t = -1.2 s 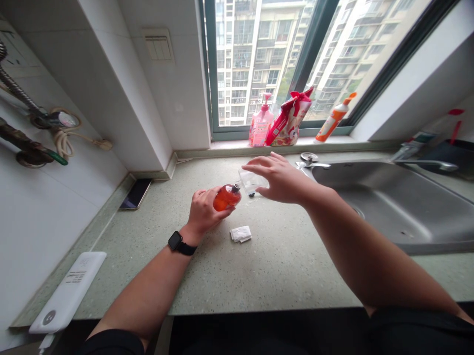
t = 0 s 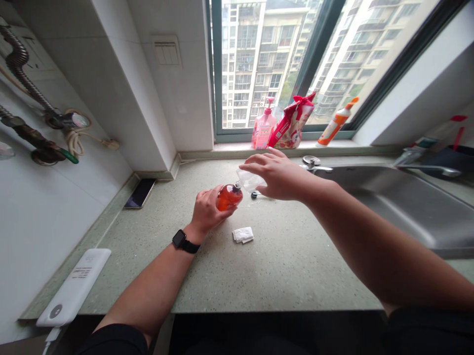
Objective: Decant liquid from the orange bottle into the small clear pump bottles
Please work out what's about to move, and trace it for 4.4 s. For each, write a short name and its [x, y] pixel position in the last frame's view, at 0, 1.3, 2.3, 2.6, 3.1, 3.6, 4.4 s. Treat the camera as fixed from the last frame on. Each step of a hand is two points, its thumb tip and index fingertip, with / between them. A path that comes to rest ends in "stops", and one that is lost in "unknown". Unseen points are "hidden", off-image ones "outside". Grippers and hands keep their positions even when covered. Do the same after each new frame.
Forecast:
small clear square bottle: [250, 178] [245, 178] [240, 176] [237, 175] [235, 175] [241, 176] [250, 176]
right hand: [258, 185]/[238, 171] [254, 184]/[233, 172] [251, 179]/[227, 173] [247, 178]/[225, 173] [245, 177]/[225, 175] [249, 182]/[230, 170] [253, 189]/[250, 167]

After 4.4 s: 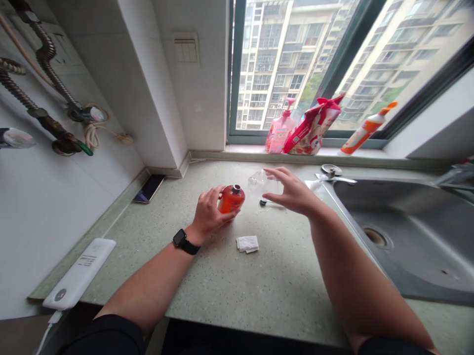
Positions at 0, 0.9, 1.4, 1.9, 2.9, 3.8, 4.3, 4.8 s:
orange translucent bottle: [231, 200] [241, 210] [240, 209] [236, 206] stops
small clear square bottle: [261, 182] [249, 186] [250, 184] [252, 177] [252, 175] [248, 173] stops
left hand: [239, 211]/[227, 188] [243, 225]/[240, 191] [243, 224]/[236, 192] [242, 217]/[232, 194] [244, 217]/[233, 195] [242, 215]/[230, 192] stops
right hand: [262, 197]/[261, 172] [253, 199]/[252, 178] [254, 192]/[256, 170] [254, 194]/[262, 163] [254, 192]/[264, 160] [254, 187]/[260, 159] [256, 187]/[258, 160] [257, 187]/[257, 162]

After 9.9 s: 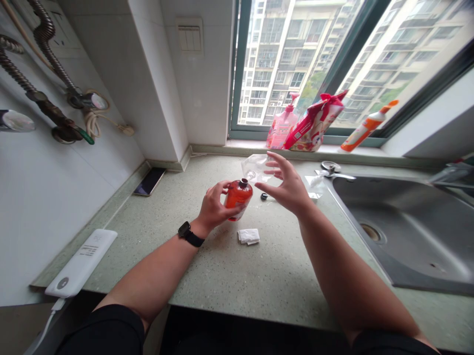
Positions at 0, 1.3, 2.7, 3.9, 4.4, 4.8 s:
orange translucent bottle: [238, 198] [218, 184] stops
small clear square bottle: [256, 169] [257, 197] [248, 198] [259, 217] [259, 219] [250, 205]
white pump head with tube: hidden [285, 199] [282, 192] [264, 202] [265, 204] [259, 200]
left hand: [245, 207]/[233, 185] [237, 201]/[229, 180] [249, 211]/[238, 192] [258, 221]/[254, 207] [257, 223]/[255, 210] [253, 217]/[246, 195]
right hand: [255, 185]/[266, 154] [265, 198]/[257, 196] [283, 198]/[283, 190] [267, 208]/[264, 193] [267, 211]/[262, 195] [271, 206]/[268, 188]

